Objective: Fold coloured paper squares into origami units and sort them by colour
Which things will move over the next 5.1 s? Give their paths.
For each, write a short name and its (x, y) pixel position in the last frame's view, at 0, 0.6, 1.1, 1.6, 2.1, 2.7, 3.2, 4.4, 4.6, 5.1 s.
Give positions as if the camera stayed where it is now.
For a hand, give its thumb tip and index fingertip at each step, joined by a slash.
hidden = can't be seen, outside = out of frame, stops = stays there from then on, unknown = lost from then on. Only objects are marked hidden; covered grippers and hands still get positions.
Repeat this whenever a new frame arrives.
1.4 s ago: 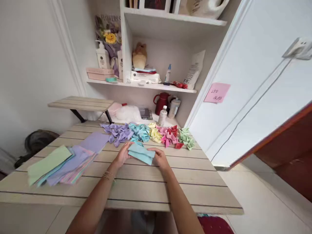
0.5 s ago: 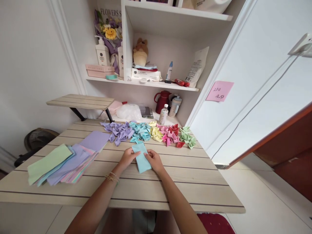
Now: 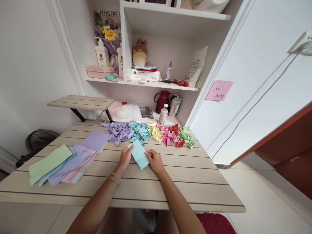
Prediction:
light blue paper square: (139, 155) (142, 152) (149, 153) (143, 148) (141, 149) (141, 147) (141, 146) (146, 148) (144, 148) (144, 152)
left hand: (135, 147)/(136, 150) (135, 147)/(134, 149) (141, 152)/(137, 154) (136, 146)/(134, 151) (139, 149)/(134, 141) (143, 153)/(138, 142) (142, 152)/(141, 151) (143, 154)/(141, 151) (143, 153)/(139, 147) (141, 152)/(141, 149)
right hand: (145, 153)/(146, 156) (151, 149)/(153, 157) (160, 145)/(158, 149) (151, 152)/(150, 150) (148, 155)/(145, 153) (149, 152)/(150, 155) (149, 153)/(149, 152) (150, 152)/(152, 147) (149, 152)/(150, 148) (148, 153)/(147, 155)

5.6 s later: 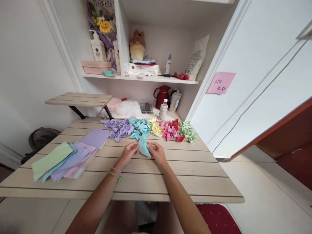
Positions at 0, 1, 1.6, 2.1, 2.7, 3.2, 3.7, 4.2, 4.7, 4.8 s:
light blue paper square: (143, 148) (143, 157) (144, 150) (146, 150) (143, 149) (144, 148) (146, 152) stops
left hand: (140, 147)/(141, 143) (142, 151)/(141, 148) (141, 148)/(142, 149) (142, 151)/(143, 149) (142, 150)/(140, 149) (140, 148)/(140, 149) (142, 151)/(141, 149) (142, 153)/(142, 151) stops
right hand: (148, 147)/(147, 145) (147, 156)/(144, 153) (149, 148)/(148, 149) (150, 147)/(150, 146) (147, 150)/(146, 148) (149, 148)/(149, 149) (149, 151)/(146, 149) (149, 149)/(147, 144) (146, 152)/(145, 151) (146, 152)/(145, 151)

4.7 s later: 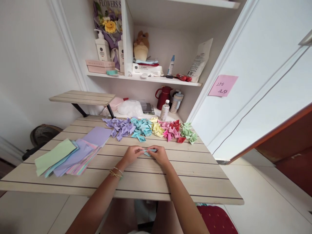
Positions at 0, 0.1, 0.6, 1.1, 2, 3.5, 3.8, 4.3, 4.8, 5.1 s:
light blue paper square: (148, 152) (147, 151) (145, 148) (145, 150) (146, 145) (147, 145) (147, 145) (146, 147) (147, 150) (146, 153)
left hand: (145, 152)/(145, 152) (144, 151)/(145, 152) (144, 147)/(143, 146) (142, 147)/(143, 146) (144, 151)/(148, 148) (144, 148)/(144, 146) (143, 148)/(144, 146) (143, 147)/(143, 148) (145, 149)/(146, 146) (145, 150)/(144, 148)
right hand: (148, 152)/(147, 150) (148, 151)/(146, 150) (148, 148)/(146, 148) (147, 150)/(145, 146) (147, 149)/(145, 145) (151, 148)/(150, 140) (151, 147)/(153, 139) (151, 147)/(150, 147) stops

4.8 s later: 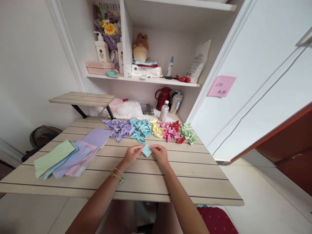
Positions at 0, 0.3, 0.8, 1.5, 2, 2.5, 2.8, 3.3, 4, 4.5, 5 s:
light blue paper square: (147, 151) (145, 154) (147, 156) (145, 143) (144, 149) (146, 148) (145, 147) (146, 149) (143, 150) (145, 151) (144, 154)
left hand: (144, 150)/(145, 147) (144, 151)/(143, 149) (146, 153)/(146, 151) (143, 148)/(141, 148) (143, 148)/(136, 139) (143, 150)/(144, 148) (143, 149)/(144, 151) (146, 153)/(146, 151) (144, 148)/(143, 148) stops

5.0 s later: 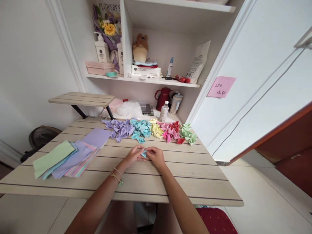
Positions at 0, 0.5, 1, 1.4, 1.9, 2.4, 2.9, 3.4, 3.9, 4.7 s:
light blue paper square: (144, 154) (145, 151) (145, 151) (144, 151) (144, 154) (143, 154) (142, 152) (145, 152) (145, 150) (142, 148)
left hand: (144, 150)/(144, 149) (146, 152)/(145, 148) (144, 151)/(142, 152) (145, 153)/(144, 151) (145, 152)/(146, 153) (144, 150)/(145, 151) (141, 146)/(142, 145) (145, 152)/(143, 150) (145, 152)/(142, 149) (143, 152)/(140, 140)

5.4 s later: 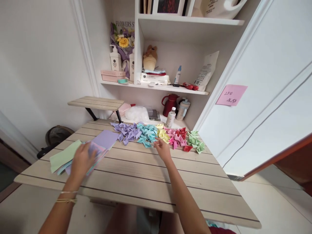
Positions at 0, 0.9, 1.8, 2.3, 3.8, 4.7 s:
light green paper square: (65, 155) (119, 141) (150, 154) (148, 156) (152, 147) (148, 153)
left hand: (97, 150)/(92, 143) (117, 143)/(116, 143) (146, 152)/(145, 146) (143, 151)/(142, 145) (148, 154)/(145, 148) (146, 152)/(146, 145)
right hand: (155, 143)/(155, 138) (151, 153)/(151, 145) (158, 154)/(159, 147) unknown

